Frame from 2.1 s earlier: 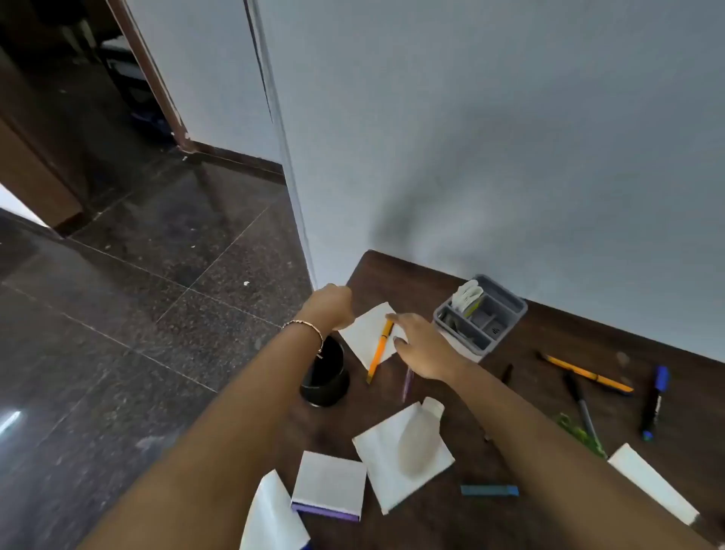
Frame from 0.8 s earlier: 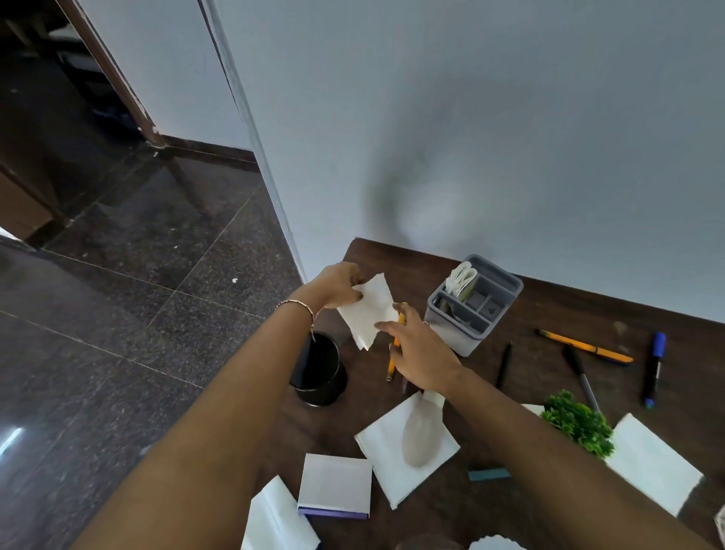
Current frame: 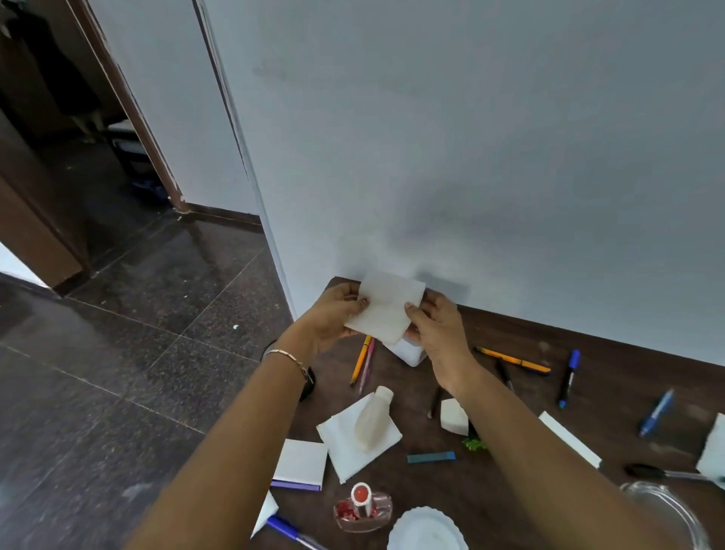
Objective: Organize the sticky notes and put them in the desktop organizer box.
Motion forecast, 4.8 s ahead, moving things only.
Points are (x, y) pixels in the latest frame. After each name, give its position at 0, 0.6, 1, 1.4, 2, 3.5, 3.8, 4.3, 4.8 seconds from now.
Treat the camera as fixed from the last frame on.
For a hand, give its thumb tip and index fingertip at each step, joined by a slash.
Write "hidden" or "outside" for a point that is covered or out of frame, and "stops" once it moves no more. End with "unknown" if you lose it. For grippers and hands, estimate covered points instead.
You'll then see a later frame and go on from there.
white folded paper napkin: (386, 306) (444, 339) (429, 341) (415, 362) (410, 304) (429, 289) (427, 288) (434, 292) (531, 298)
grey desktop organizer box: (408, 349) (408, 349) (408, 349) (408, 349) (408, 349) (414, 322) (413, 322) (418, 323) (501, 310)
left hand: (369, 303)/(373, 294) (423, 336)/(422, 330) (403, 311)/(420, 320) (409, 344)/(412, 332) (416, 291)/(423, 286) (408, 332)/(392, 329) (412, 337)/(391, 328) (416, 337)/(398, 324) (475, 309)/(466, 299)
right hand: (407, 304)/(410, 290) (474, 336)/(457, 318) (464, 350)/(439, 341) (432, 374)/(415, 369) (410, 306)/(414, 295) (434, 288)/(437, 284) (434, 286)/(437, 286) (440, 289)/(437, 301) (541, 298)/(532, 302)

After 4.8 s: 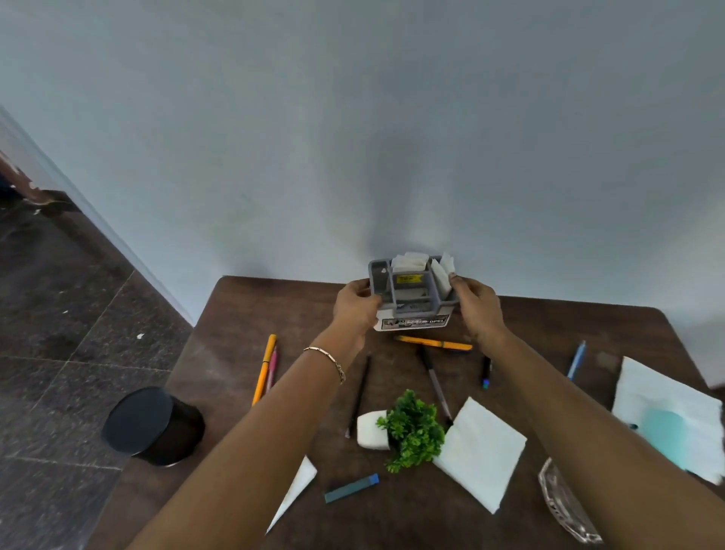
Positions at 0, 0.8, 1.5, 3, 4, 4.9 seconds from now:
white folded paper napkin: (442, 276) (477, 285) (476, 291) stops
grey desktop organizer box: (411, 295) (444, 297) stops
white folded paper napkin: (480, 452) (480, 452) (480, 452) (484, 453) (466, 469) (501, 413)
left hand: (382, 299)/(372, 286) (414, 302)/(411, 289) (460, 356)/(421, 333) (476, 473)/(472, 450) (446, 468)/(453, 481) (493, 407)/(471, 391)
right hand: (452, 275)/(444, 278) (476, 288)/(476, 286) (494, 385)/(492, 375) (506, 444)/(501, 427) (478, 468)/(484, 446) (510, 415)/(500, 395)

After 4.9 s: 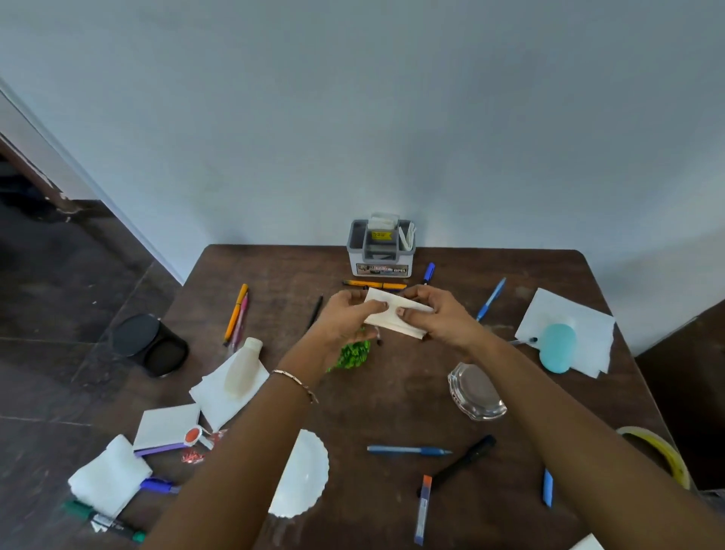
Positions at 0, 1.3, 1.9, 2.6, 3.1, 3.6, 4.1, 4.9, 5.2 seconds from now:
white folded paper napkin: (397, 313) (355, 225) (355, 233) stops
white folded paper napkin: (225, 391) (225, 391) (225, 391) (225, 391) (225, 391) (225, 391) (213, 367) (210, 307) (277, 299)
small cream plastic bottle: (242, 369) (242, 369) (242, 369) (242, 369) (242, 369) (243, 373) (252, 363) (265, 349) (265, 349)
left hand: (385, 305)/(376, 300) (353, 214)/(349, 213) (339, 228)/(337, 227) (158, 405)/(158, 405) (156, 420)/(155, 411) (218, 388)/(197, 374) (199, 359)/(192, 362) (199, 312)/(207, 312) (264, 296)/(262, 297)
right hand: (398, 311)/(396, 300) (393, 264)/(390, 252) (385, 268)/(382, 255) (246, 379)/(231, 371) (242, 379)/(249, 354) (252, 373)/(227, 353) (253, 349)/(239, 336) (243, 286)/(229, 296) (299, 295)/(294, 280)

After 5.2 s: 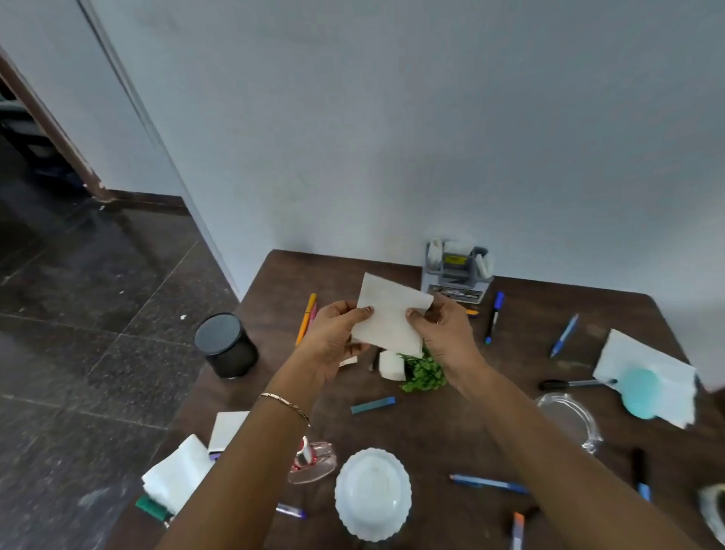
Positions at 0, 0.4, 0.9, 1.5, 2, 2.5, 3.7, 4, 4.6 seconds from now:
white folded paper napkin: (391, 314) (471, 319) (486, 319) (456, 272) (468, 244) (482, 252) (488, 252) (485, 257) (483, 259)
left hand: (372, 309)/(371, 310) (440, 288)/(453, 301) (479, 312)/(466, 299) (448, 268)/(444, 263) (454, 243)/(462, 233) (462, 236)/(484, 242) (471, 241)/(491, 243) (471, 231)/(484, 229) (481, 257)/(474, 257)
right hand: (407, 312)/(406, 297) (502, 330)/(486, 310) (530, 300)/(505, 298) (479, 283)/(479, 278) (491, 275)/(484, 266) (497, 274)/(492, 259) (486, 263)/(492, 263) (482, 268)/(499, 260) (497, 260)/(497, 257)

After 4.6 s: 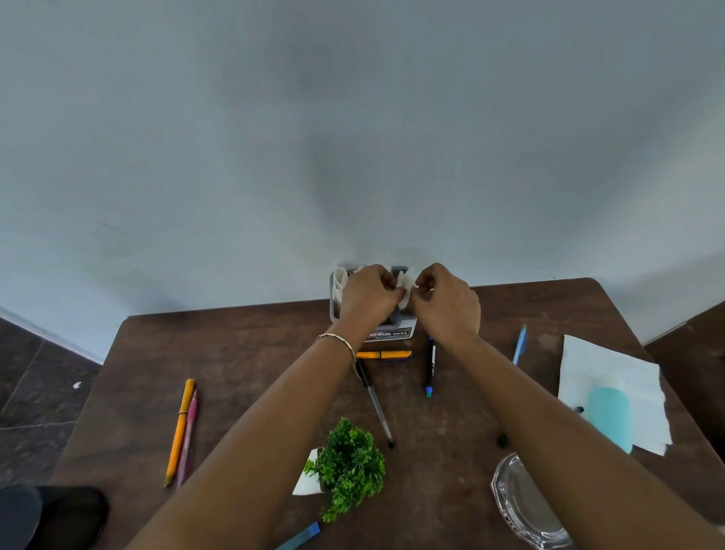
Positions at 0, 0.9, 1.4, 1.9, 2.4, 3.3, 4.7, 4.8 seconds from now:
left hand: (402, 285)/(393, 285) (375, 351)/(379, 344) outside outside outside outside outside outside
right hand: (421, 288)/(420, 282) (404, 369)/(397, 363) outside outside outside outside outside outside

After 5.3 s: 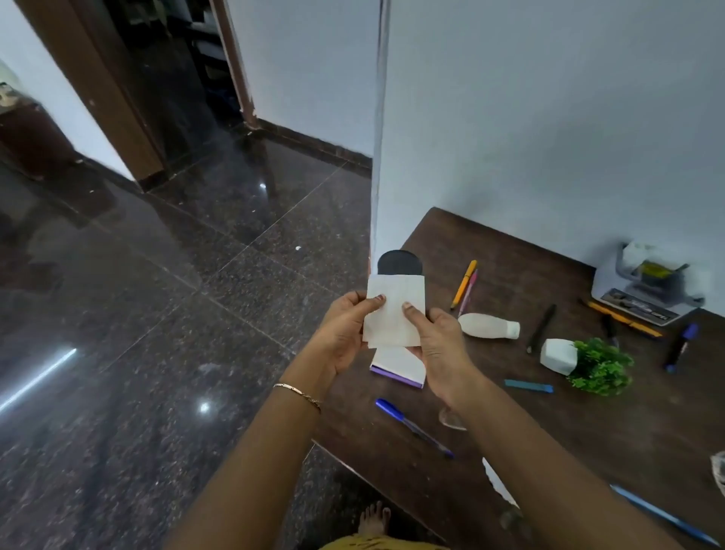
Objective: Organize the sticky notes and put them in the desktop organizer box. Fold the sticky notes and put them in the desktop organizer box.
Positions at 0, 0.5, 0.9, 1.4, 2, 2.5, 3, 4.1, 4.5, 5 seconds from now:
white folded paper napkin: (394, 311) (570, 293) (650, 311) (656, 312) (677, 291) (662, 266) stops
left hand: (384, 298)/(383, 299) (549, 284)/(541, 283) (670, 290)/(673, 308) (679, 297)/(676, 296) (681, 270)/(682, 261) (675, 243)/(680, 243) (678, 253)/(684, 254) outside outside outside
right hand: (404, 304)/(402, 303) (610, 295)/(599, 289) (670, 304)/(661, 304) (677, 308)/(680, 309) (705, 308)/(708, 300) (698, 321)/(700, 311) (691, 330)/(688, 321) outside outside outside

